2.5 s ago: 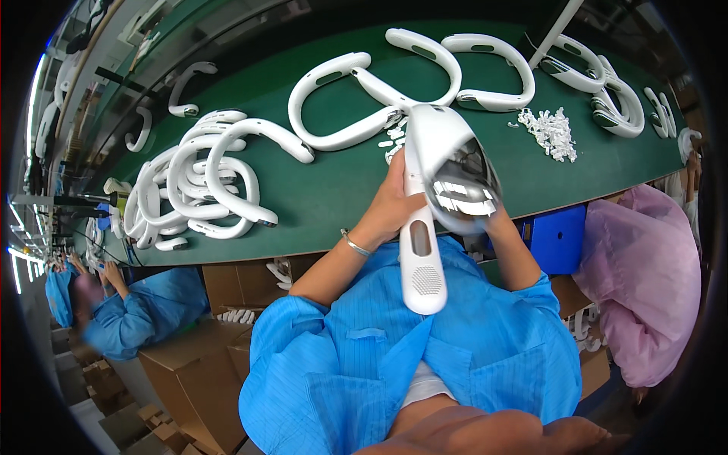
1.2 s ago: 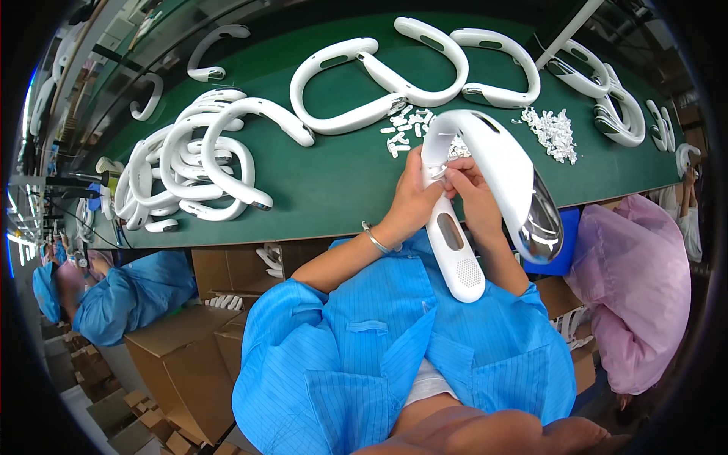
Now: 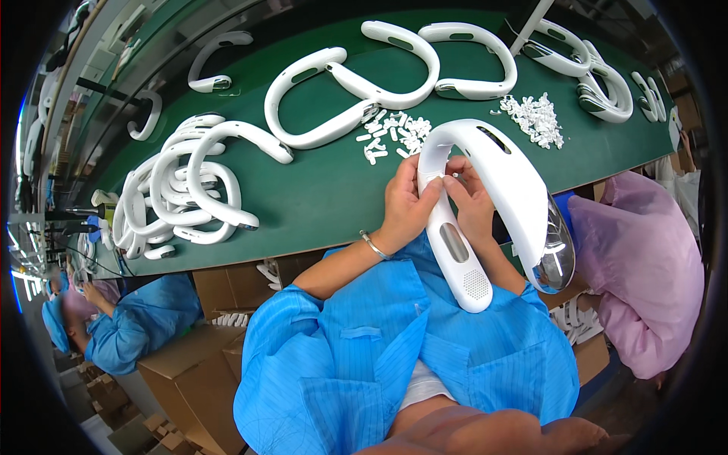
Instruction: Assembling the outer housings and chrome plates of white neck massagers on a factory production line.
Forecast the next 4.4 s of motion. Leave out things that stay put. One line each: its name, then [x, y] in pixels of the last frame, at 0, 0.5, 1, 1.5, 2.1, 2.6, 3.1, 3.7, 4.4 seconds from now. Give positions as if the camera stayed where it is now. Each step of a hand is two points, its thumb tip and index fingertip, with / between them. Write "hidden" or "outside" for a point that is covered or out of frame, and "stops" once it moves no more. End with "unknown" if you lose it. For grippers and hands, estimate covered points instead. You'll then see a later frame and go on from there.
white neck massager with chrome plates: [457, 131] [465, 129] [591, 46] [632, 89] stops
white neck massager with chrome plates: [199, 59] [199, 59] [199, 59] [199, 59] [249, 14] [432, 11] [483, 95] [464, 99] [455, 100]
small white plastic cap: hidden hidden hidden hidden hidden [505, 103] [485, 114] [451, 118] hidden
left hand: [439, 180]/[432, 157] [449, 171]/[445, 148] [497, 74]/[481, 47] [261, 39]/[249, 37] [232, 45]/[230, 50] [382, 76]/[382, 54] [458, 133]/[461, 116] [448, 136]/[444, 105] [436, 127]/[444, 122]
right hand: [448, 181]/[446, 165] [458, 168]/[454, 148] [582, 127]/[570, 118] [624, 103]/[626, 131] [548, 111]/[548, 105] [507, 115]/[503, 104] [490, 117]/[490, 108] [454, 122]/[459, 118] [462, 128]/[467, 120]

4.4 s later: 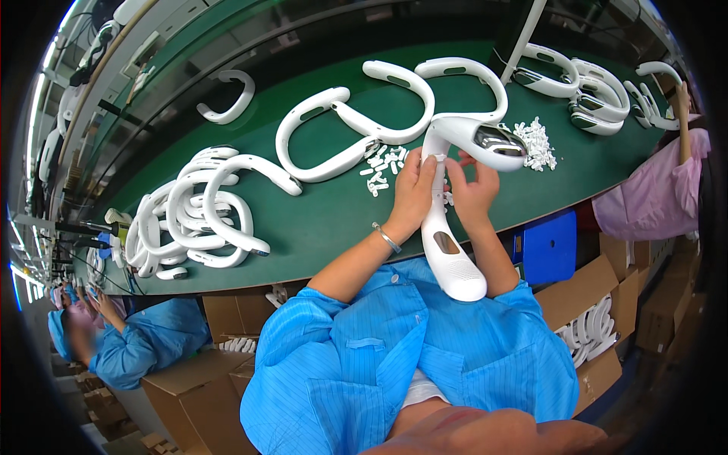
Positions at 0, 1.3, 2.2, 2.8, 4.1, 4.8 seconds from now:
white neck massager with chrome plates: [439, 134] [442, 158] [386, 161] [415, 132] [457, 156] [483, 154]
small white plastic cap: hidden hidden [439, 177] [423, 181] hidden hidden
left hand: [431, 159]/[439, 154] [443, 171]/[447, 172] [401, 193]/[399, 179] [425, 189]/[420, 163] [446, 184]/[447, 159] [464, 185]/[465, 163]
right hand: [455, 159]/[459, 151] [462, 176]/[457, 164] [446, 182]/[441, 173] [435, 181]/[429, 178] [457, 194]/[452, 168] [467, 188]/[467, 164]

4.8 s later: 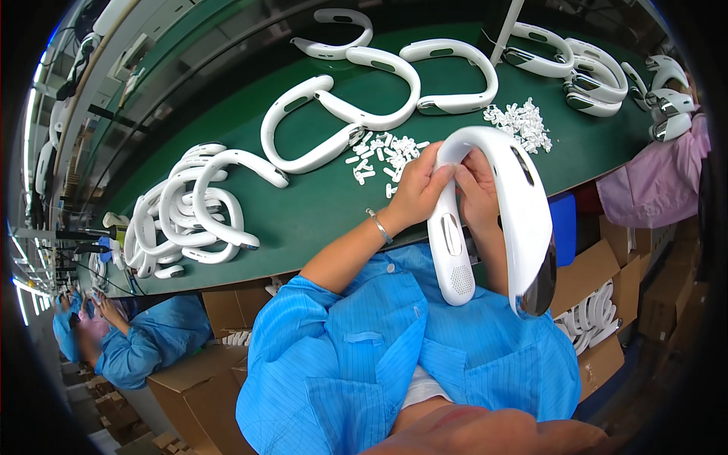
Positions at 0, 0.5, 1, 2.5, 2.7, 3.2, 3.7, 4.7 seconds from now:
white neck massager with chrome plates: [469, 138] [452, 116] [433, 130] [453, 136] [456, 138] [457, 145] [586, 118] [608, 134]
white neck massager with chrome plates: [364, 38] [364, 38] [364, 38] [364, 38] [364, 38] [364, 38] [364, 38] [475, 20]
left hand: [451, 171]/[453, 148] [442, 163]/[450, 154] [413, 148]/[438, 158] [414, 155]/[430, 150] [430, 166]/[433, 150] [438, 169]/[441, 153] [473, 80]/[470, 64] [450, 30]/[460, 18]
right hand: [457, 173]/[456, 148] [446, 169]/[445, 142] [456, 160]/[452, 144] [439, 176]/[438, 170] [442, 175]/[446, 158] [446, 179]/[453, 153] [577, 155]/[564, 151] [612, 184]/[601, 183]

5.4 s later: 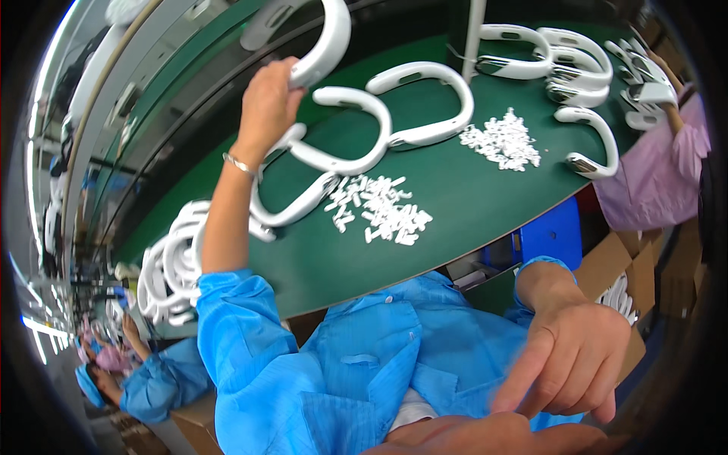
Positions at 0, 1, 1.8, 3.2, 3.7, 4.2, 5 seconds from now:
white neck massager with chrome plates: [336, 28] [253, 169] [165, 188] [284, 223] [300, 211] [304, 212] [290, 224]
left hand: [304, 88]/[300, 62] [316, 216]/[302, 186] [180, 247]/[171, 232] [324, 229]/[326, 209] [343, 239]/[336, 211] [350, 235]/[347, 216] [353, 251]/[341, 220]
right hand: [607, 413]/[565, 400] [481, 136]/[478, 131] [481, 121]/[476, 106] [346, 205]/[340, 198] [355, 201]/[352, 186] [352, 214]/[349, 210] [372, 232]/[371, 210]

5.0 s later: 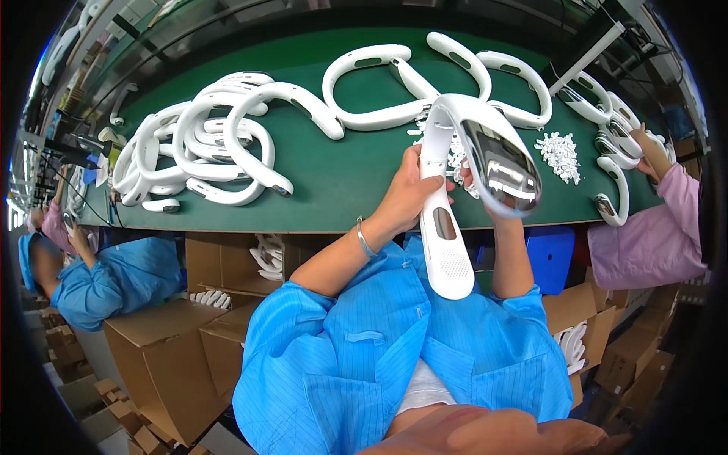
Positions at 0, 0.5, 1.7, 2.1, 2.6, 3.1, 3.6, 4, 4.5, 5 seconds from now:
white neck massager with chrome plates: [444, 111] [446, 114] [468, 160] [429, 138] [442, 132] [463, 127] [468, 149] [462, 164] [464, 153] [467, 156]
left hand: [443, 179]/[433, 148] [448, 180]/[441, 155] [449, 195]/[445, 168] [424, 166]/[431, 158] [434, 157]/[442, 153] [452, 172]/[455, 160] [457, 183]/[454, 165] [452, 167]/[461, 171] [448, 165]/[454, 181] [454, 163]/[457, 174]
right hand: [472, 167]/[474, 148] [453, 177]/[447, 168] [462, 196]/[457, 177] [500, 148]/[504, 139] [495, 150]/[495, 145] [462, 148]/[465, 137] [473, 169]/[459, 153] [465, 168]/[456, 153] [462, 173]/[451, 164] [466, 163]/[455, 163]

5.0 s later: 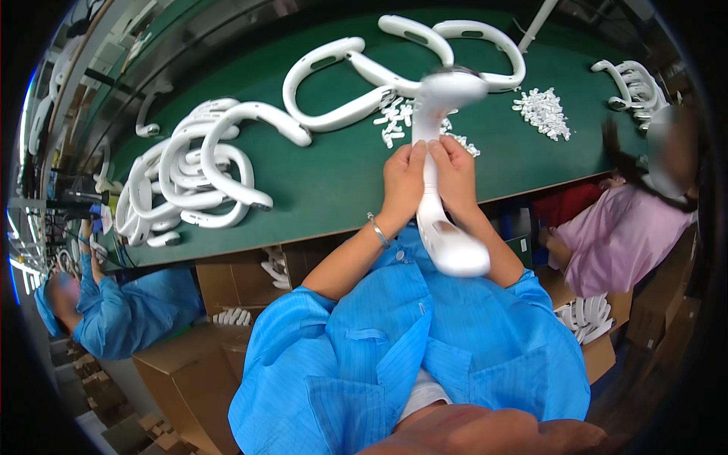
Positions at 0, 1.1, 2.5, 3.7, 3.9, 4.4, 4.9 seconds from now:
white neck massager with chrome plates: [427, 136] [497, 123] [581, 78] [588, 84] stops
white neck massager with chrome plates: [144, 109] [144, 109] [144, 109] [144, 109] [144, 109] [205, 65] [233, 11]
small white plastic cap: hidden hidden hidden hidden hidden [452, 122] [486, 95]
left hand: [421, 146]/[429, 155] [492, 138]/[490, 126] [350, 190]/[355, 184] [292, 85]/[277, 69] [220, 66]/[211, 61] [198, 79]/[196, 80] [245, 28]/[244, 28]
right hand: [434, 143]/[423, 146] [477, 173]/[467, 161] [599, 94]/[596, 103] [450, 119]/[440, 110] [452, 120]/[444, 113] [461, 121]/[456, 119] [490, 99]/[485, 94]

